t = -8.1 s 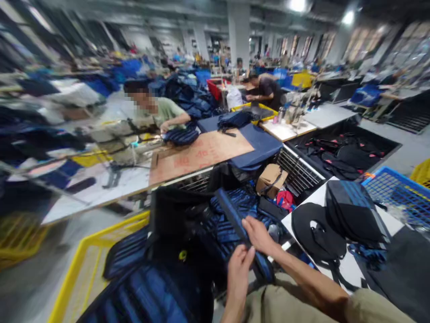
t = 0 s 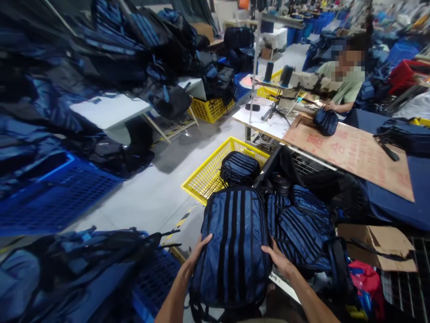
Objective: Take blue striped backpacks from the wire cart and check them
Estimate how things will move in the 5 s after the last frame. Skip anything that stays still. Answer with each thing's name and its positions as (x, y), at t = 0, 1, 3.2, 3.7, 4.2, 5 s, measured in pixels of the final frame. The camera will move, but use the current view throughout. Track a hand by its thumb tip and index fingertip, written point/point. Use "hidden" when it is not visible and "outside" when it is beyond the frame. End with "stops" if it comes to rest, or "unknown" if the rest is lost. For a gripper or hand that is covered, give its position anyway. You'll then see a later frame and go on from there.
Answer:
blue striped backpack: (234, 247) (194, 251) hidden hidden hidden hidden
blue striped backpack: hidden hidden (302, 227) (314, 225) (341, 275) (356, 289)
left hand: (213, 232)/(212, 230) (172, 269)/(176, 262) unknown
right hand: (264, 244)/(268, 234) (221, 225)/(223, 209) (303, 243)/(299, 243) (336, 246)/(338, 247) (369, 292)/(364, 304) (369, 295)/(366, 309)

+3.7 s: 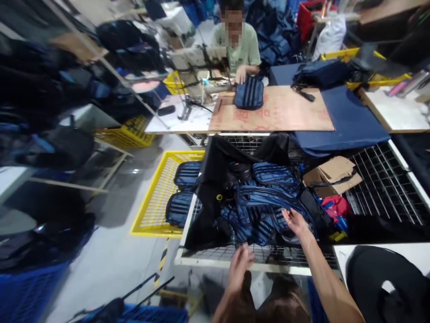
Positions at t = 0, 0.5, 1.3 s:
blue striped backpack: (265, 199) (263, 249) (245, 273)
left hand: (246, 251)/(247, 246) (241, 255)/(244, 241) (193, 237)/(206, 227)
right hand: (288, 207)/(290, 207) (301, 243)/(302, 254) (265, 266)/(276, 275)

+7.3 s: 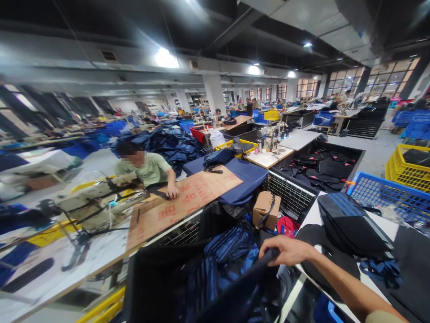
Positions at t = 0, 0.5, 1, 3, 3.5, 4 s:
blue striped backpack: (235, 292) (224, 304) outside outside stops
blue striped backpack: hidden hidden hidden (263, 262) (250, 264) (219, 269)
right hand: (266, 267)/(259, 261) (241, 277)/(238, 276) (213, 292)/(223, 294) (267, 279)/(269, 282) unknown

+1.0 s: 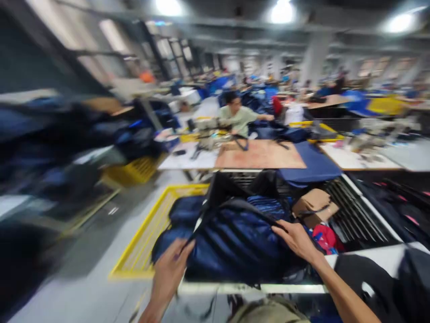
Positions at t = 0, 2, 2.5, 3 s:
blue striped backpack: (235, 244) (197, 274) stops
blue striped backpack: hidden (285, 239) (280, 232) (270, 216)
right hand: (271, 227)/(273, 233) (283, 252)/(283, 255) unknown

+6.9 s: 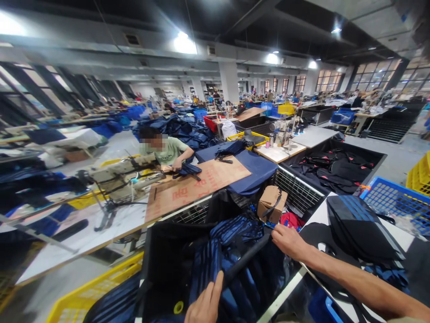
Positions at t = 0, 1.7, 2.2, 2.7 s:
blue striped backpack: (247, 267) (248, 268) (262, 283) (213, 298)
right hand: (274, 237)/(275, 242) (290, 249)/(287, 241) (269, 259)/(262, 255) (250, 259)/(247, 257)

